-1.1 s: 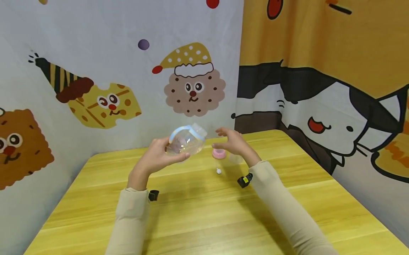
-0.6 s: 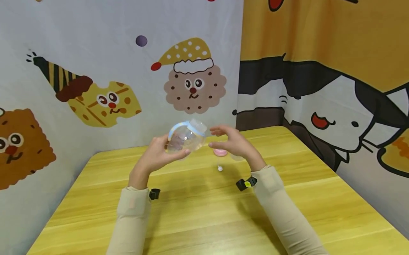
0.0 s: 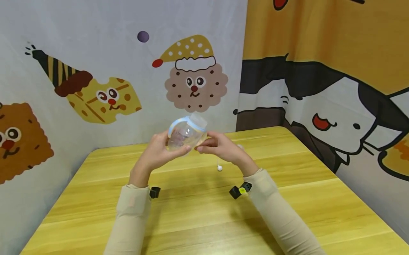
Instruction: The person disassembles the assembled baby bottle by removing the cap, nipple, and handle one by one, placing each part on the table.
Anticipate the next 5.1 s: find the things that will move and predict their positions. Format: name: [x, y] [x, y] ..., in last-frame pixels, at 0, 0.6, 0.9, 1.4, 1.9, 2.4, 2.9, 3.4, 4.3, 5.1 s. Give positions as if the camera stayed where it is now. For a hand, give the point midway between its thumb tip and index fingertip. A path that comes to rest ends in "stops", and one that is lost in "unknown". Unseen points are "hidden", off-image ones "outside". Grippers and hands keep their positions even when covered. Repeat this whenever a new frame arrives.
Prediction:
white curved bottle handle: [196, 126] [196, 123] [201, 115] [203, 106] [206, 107] [202, 120] [201, 129] [199, 140] [196, 149] [196, 150]
right hand: [198, 143] [197, 139] [201, 138] [205, 136] [209, 135] [209, 142] [209, 147] [210, 152] [209, 157] [211, 157]

